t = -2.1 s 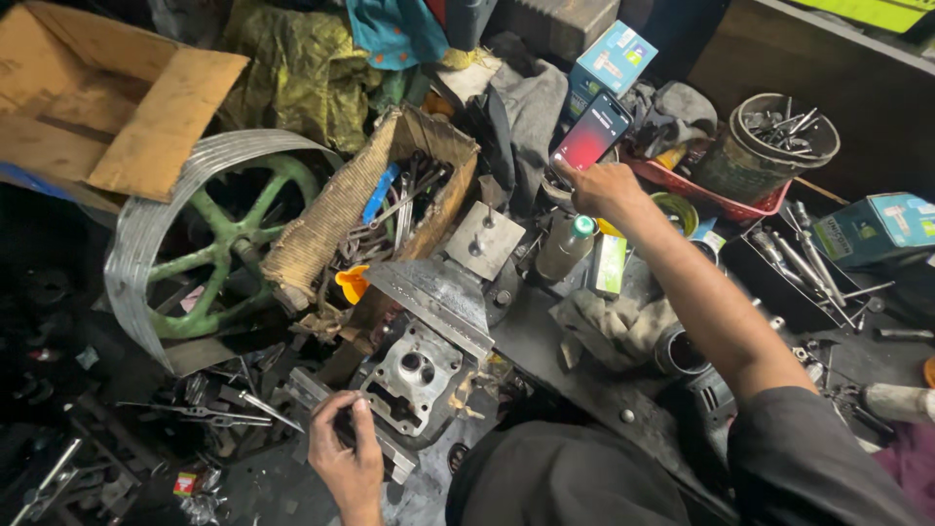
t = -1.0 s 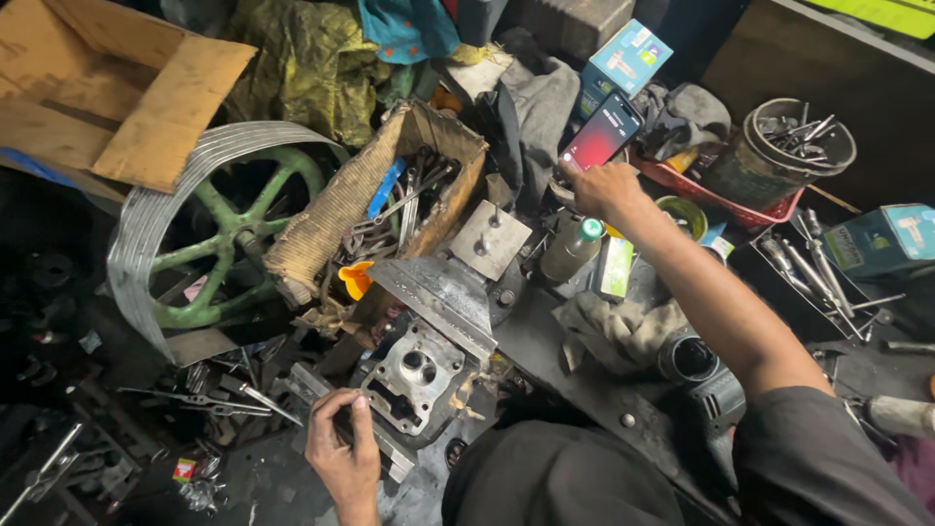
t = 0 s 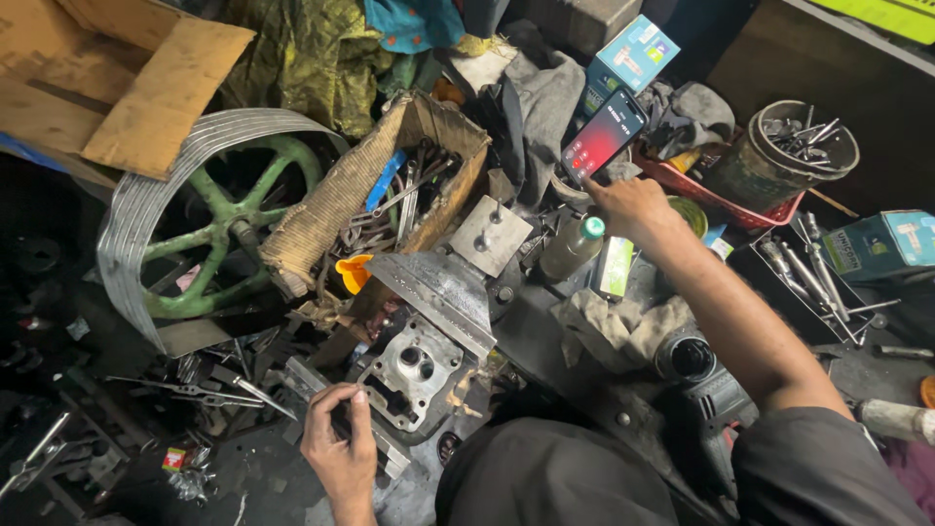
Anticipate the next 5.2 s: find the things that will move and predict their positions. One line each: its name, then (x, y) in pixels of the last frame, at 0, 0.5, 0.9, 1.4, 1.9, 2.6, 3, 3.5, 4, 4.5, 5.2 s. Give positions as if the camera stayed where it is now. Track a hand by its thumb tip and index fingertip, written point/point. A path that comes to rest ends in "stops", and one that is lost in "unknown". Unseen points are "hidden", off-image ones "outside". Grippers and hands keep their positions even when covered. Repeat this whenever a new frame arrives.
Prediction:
metal engine valve: (495, 216) (495, 216) (495, 216) (495, 216) (467, 271) (422, 360) hidden hidden hidden hidden hidden
left hand: (358, 393)/(350, 392) (358, 393)/(350, 392) (364, 389)/(356, 386) (362, 391)/(355, 387) (362, 402)/(353, 398) (489, 520)/(491, 507) (442, 454)/(456, 415) (463, 412)/(445, 381) (447, 422)/(446, 384) (417, 440)/(431, 402) (399, 440)/(410, 390)
right hand: (607, 218)/(587, 178) (566, 185)/(573, 143) (651, 246)/(632, 199) (543, 285)/(542, 251) (503, 207)/(508, 204) (414, 369)/(410, 355) (411, 374)/(401, 358) (435, 405)/(400, 376) (433, 407)/(429, 383) (440, 389)/(417, 375) (432, 388)/(409, 370)

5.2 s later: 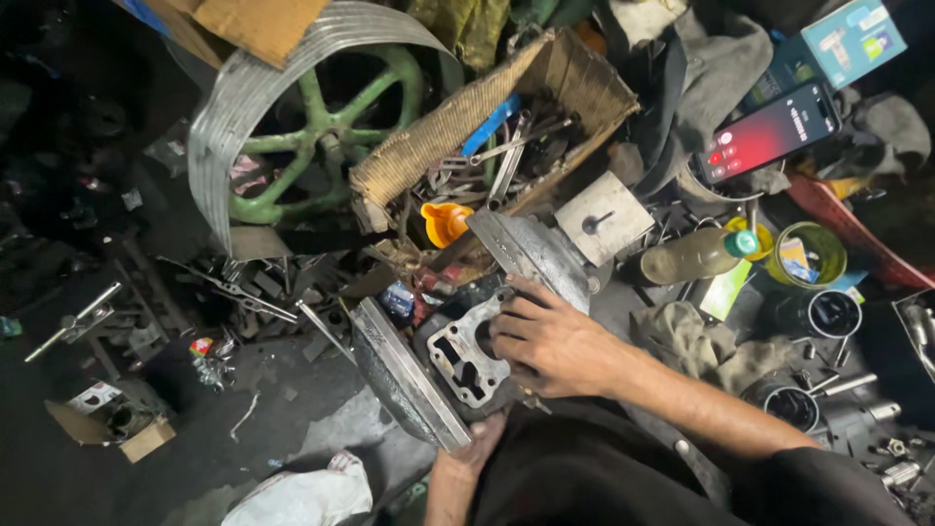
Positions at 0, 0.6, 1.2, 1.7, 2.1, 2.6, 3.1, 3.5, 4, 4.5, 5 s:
metal engine valve: hidden hidden hidden hidden (603, 335) (640, 441) (679, 486) (596, 400) (575, 364) (614, 357) (647, 357)
left hand: (468, 420)/(482, 366) (475, 427)/(487, 378) (477, 432)/(485, 368) (482, 423)/(488, 373) (479, 437)/(489, 404) (552, 444)/(566, 427) (636, 479)/(643, 465) (582, 405)/(572, 388) (553, 380)/(559, 362) (605, 358)/(592, 357) (646, 386)/(628, 367)
right hand: (520, 377)/(501, 351) (521, 374)/(502, 349) (498, 355)/(452, 341) (497, 343)/(470, 314) (614, 327)/(619, 314) (638, 475)/(639, 428) (713, 503)/(735, 480) (800, 432)/(894, 426) (814, 430)/(865, 393) (809, 431)/(824, 406) (847, 420)/(863, 399)

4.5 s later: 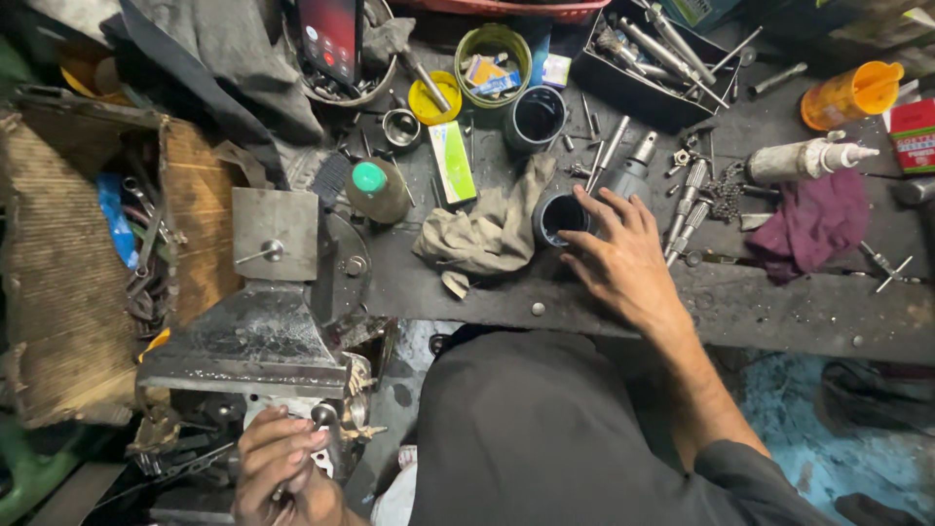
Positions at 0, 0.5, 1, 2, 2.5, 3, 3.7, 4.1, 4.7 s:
metal engine valve: (320, 425) (336, 409) (377, 380) (415, 350) (417, 350) (420, 349) (419, 357) (406, 357) (418, 370)
left hand: (305, 444)/(292, 457) (355, 433)/(307, 458) (384, 401)/(369, 408) (431, 365)/(424, 362) (435, 367)/(426, 364) (439, 364)/(430, 361) (415, 365)/(415, 351) (402, 367)/(400, 366) (428, 361)/(427, 357)
right hand: (567, 264)/(561, 235) (574, 242)/(573, 213) (573, 251)/(568, 229) (561, 263)/(558, 235) (555, 269)/(556, 239) (554, 272)/(557, 240) (601, 212)/(522, 244) (563, 247)/(510, 252) (565, 260)/(559, 229)

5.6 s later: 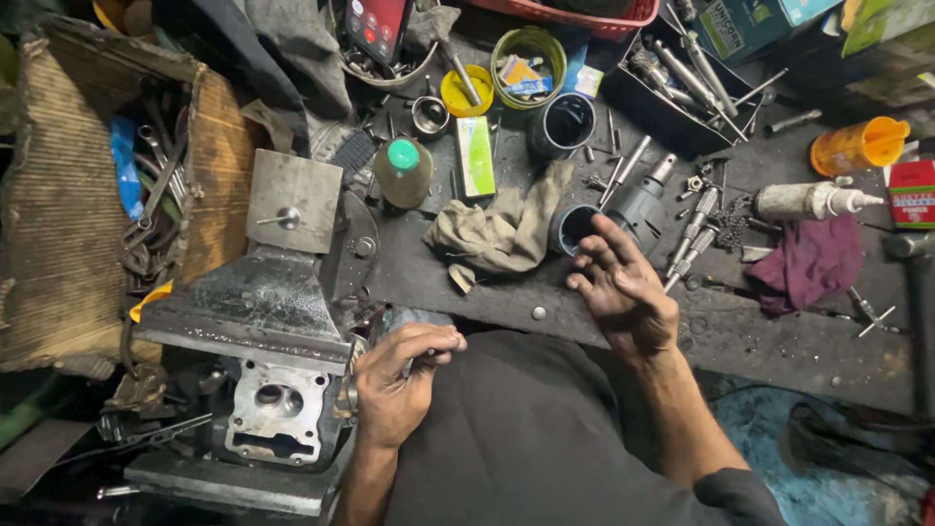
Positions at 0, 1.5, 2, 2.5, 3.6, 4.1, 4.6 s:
right hand: (621, 280)/(597, 222) (564, 260)/(563, 234) (578, 273)/(590, 239) (573, 272)/(583, 235) (569, 261)/(578, 229) (563, 262)/(569, 237) (582, 271)/(588, 244)

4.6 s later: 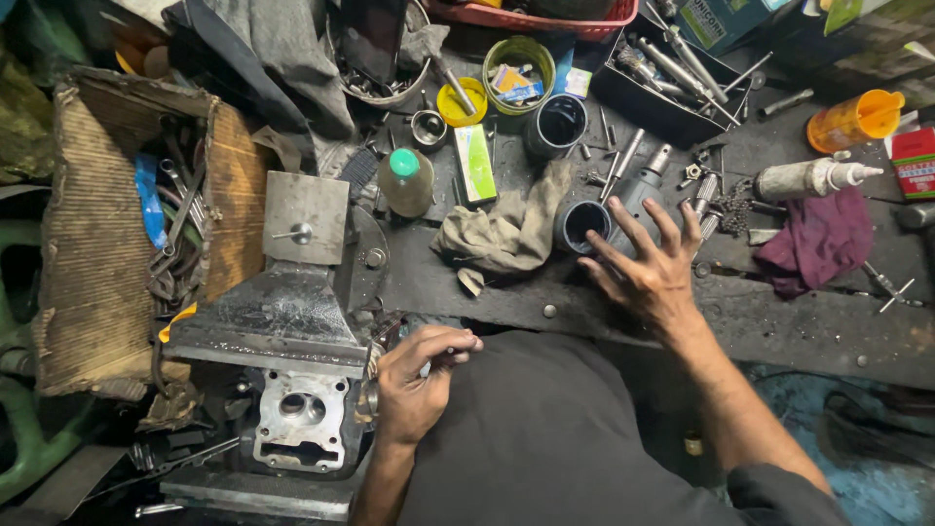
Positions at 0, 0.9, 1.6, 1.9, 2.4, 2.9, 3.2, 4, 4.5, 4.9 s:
metal engine valve: (444, 355) (454, 355) (461, 355) (456, 356) (461, 355) (465, 357) (465, 357) (467, 355) (463, 357) (458, 360)
left hand: (455, 348)/(467, 336) (469, 347)/(476, 336) (475, 349)/(483, 336) (474, 349)/(480, 338) (479, 349)/(485, 337) (482, 349)/(488, 336) (482, 349)/(490, 338) (481, 349)/(489, 337) (477, 349)/(487, 339) (470, 353)/(481, 342)
right hand: (586, 262)/(589, 235) (630, 289)/(636, 217) (588, 259)/(593, 226) (563, 253)/(572, 225) (567, 251)/(573, 227) (568, 252)/(571, 230) (568, 253)/(572, 232) (583, 261)/(599, 246) (607, 275)/(600, 239) (596, 269)/(601, 246)

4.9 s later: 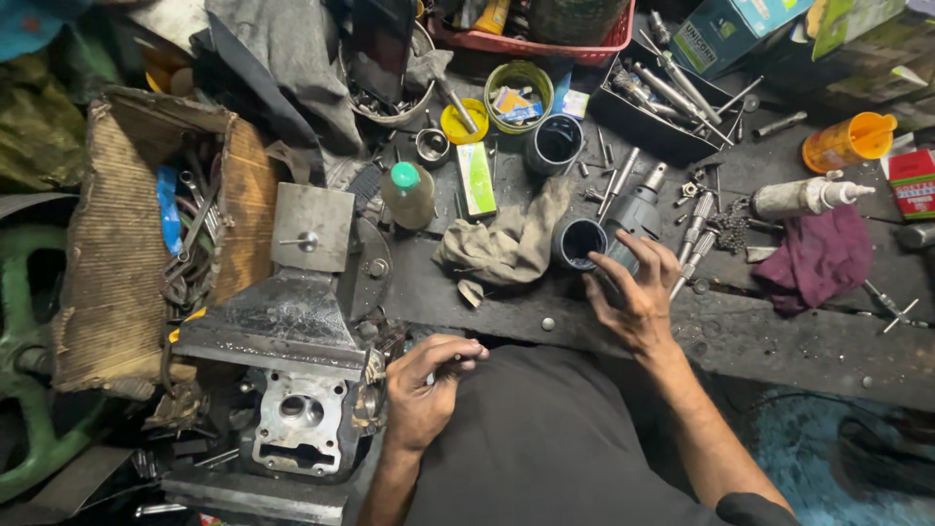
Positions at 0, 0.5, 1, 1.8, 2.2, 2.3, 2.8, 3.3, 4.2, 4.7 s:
right hand: (590, 281)/(594, 257) (574, 277)/(577, 264) (580, 279)/(588, 262) (578, 280)/(583, 266) (578, 279)/(580, 261) (577, 279)/(581, 266) (577, 279)/(582, 262) (579, 279)/(585, 265) (655, 264)/(590, 243) (591, 278)/(596, 240)

